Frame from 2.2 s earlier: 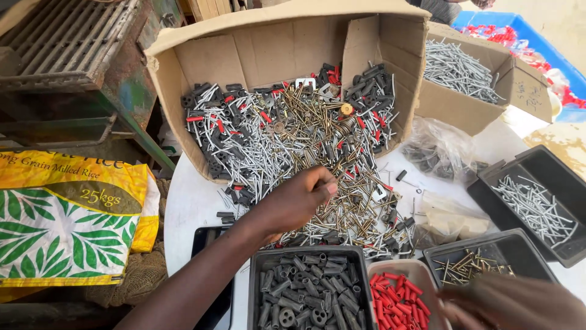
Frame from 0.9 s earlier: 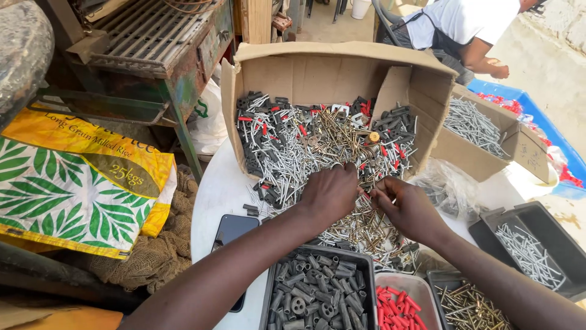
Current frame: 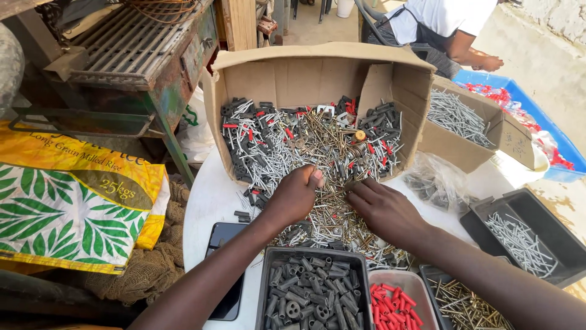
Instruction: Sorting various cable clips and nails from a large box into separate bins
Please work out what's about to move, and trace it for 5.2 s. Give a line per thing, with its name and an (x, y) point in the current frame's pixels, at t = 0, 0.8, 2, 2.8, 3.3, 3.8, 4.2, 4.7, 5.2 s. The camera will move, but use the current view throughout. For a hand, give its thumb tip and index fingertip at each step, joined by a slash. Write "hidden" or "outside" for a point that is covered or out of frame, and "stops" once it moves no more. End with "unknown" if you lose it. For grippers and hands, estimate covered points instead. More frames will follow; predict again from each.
small bunch of brass screws: (320, 181) (313, 183) (448, 276) hidden hidden hidden hidden hidden hidden
small bunch of brass screws: hidden hidden hidden hidden (368, 194) (379, 194) (373, 187) (356, 189) (354, 191)
small bunch of brass screws: hidden hidden hidden hidden hidden hidden (337, 182) (317, 184) (301, 177)
left hand: (318, 171)/(320, 190) (313, 180)/(318, 200) (430, 280)/(444, 279) (337, 213)/(338, 194) (336, 197)/(340, 195) (329, 201)/(341, 196) (331, 181)/(345, 175) (314, 165)/(327, 177) (319, 171)/(315, 186)
right hand: (352, 202)/(349, 200) (361, 195)/(356, 190) (412, 214)/(407, 213) (352, 212)/(350, 201) (374, 199)/(365, 194) (379, 198)/(371, 192) (374, 188)/(362, 183) (351, 189)/(351, 201) (338, 224)/(350, 225)

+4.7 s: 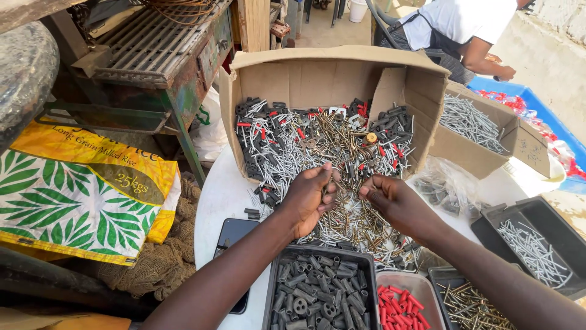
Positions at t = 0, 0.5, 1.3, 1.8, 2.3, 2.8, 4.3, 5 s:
small bunch of brass screws: (366, 190) (365, 192) (362, 196) (365, 198) (367, 200) (358, 184) (349, 189) (350, 206)
small bunch of brass screws: (328, 184) (313, 176) hidden hidden hidden (322, 182) (316, 189) (312, 194)
left hand: (325, 165)/(338, 177) (331, 171)/(325, 185) (328, 186)/(326, 194) (317, 180)/(320, 188) (327, 219)/(323, 217) (323, 179)/(321, 187) (329, 194)/(320, 199) (315, 205)/(321, 202)
right hand: (361, 190)/(361, 201) (347, 225)/(359, 226) (355, 203)/(352, 205) (344, 209)/(344, 199) (364, 192)/(362, 202) (353, 187)/(348, 193) (342, 199)/(344, 202) (350, 212)/(344, 207)

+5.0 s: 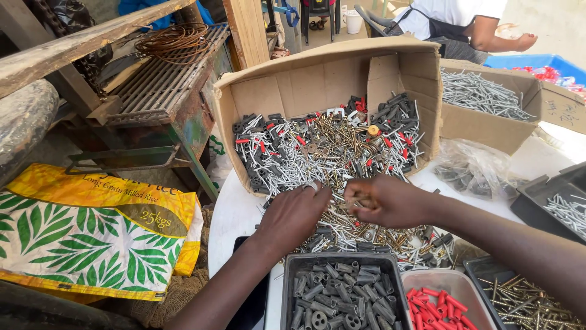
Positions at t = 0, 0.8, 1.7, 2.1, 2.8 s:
small bunch of brass screws: (353, 202) (333, 214) (375, 189) (388, 168) (433, 174)
small bunch of brass screws: (310, 194) (307, 202) (324, 193) (332, 189) (367, 191)
left hand: (316, 207)/(322, 202) (312, 210)/(314, 207) (324, 223)/(321, 217) (340, 193)/(345, 195) (378, 198)/(385, 204)
right hand: (355, 208)/(348, 204) (338, 216)/(330, 210) (361, 193)/(360, 193) (374, 175)/(370, 176) (436, 183)/(435, 190)

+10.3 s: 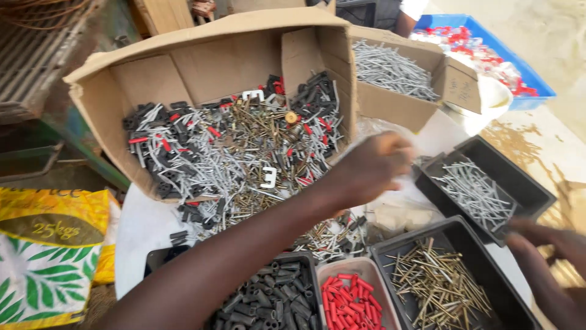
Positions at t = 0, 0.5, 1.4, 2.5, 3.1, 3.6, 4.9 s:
black tray of silver nails: (483, 190) (477, 187) (437, 171) (413, 173) (413, 173) hidden hidden
left hand: (415, 152)/(416, 159) (243, 208)/(255, 208) (220, 213)/(228, 205) (196, 296)/(178, 275) (161, 272)/(167, 265) (182, 253)/(186, 226) (178, 236)/(185, 223)
right hand: (513, 242)/(512, 223) (441, 201)/(440, 190) (408, 188)/(403, 174) (361, 280)/(348, 252) (236, 250)/(252, 245) (227, 201)/(224, 210) (200, 235)/(206, 216)

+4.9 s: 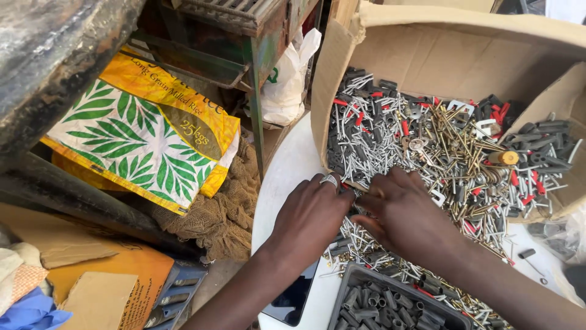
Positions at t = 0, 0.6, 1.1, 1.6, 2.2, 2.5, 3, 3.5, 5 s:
handful of black plastic clips: hidden (396, 182) hidden hidden (386, 201) (388, 203) hidden hidden hidden
handful of black plastic clips: hidden hidden hidden (303, 187) (323, 205) (327, 200) hidden hidden hidden
left hand: (329, 212)/(342, 205) (333, 178)/(342, 173) (333, 203)/(325, 190) (320, 188)/(322, 187) (322, 216)/(318, 200) (324, 207)/(319, 190) (317, 195)/(312, 187) (311, 197)/(311, 190) (317, 240)/(329, 238)
right hand: (353, 225)/(361, 208) (398, 173)/(381, 170) (353, 223)/(362, 222) (350, 238)/(359, 218) (367, 204)/(365, 211) (372, 208)/(371, 222) (342, 254)/(336, 221) (332, 255)/(336, 218) (409, 267)/(370, 250)

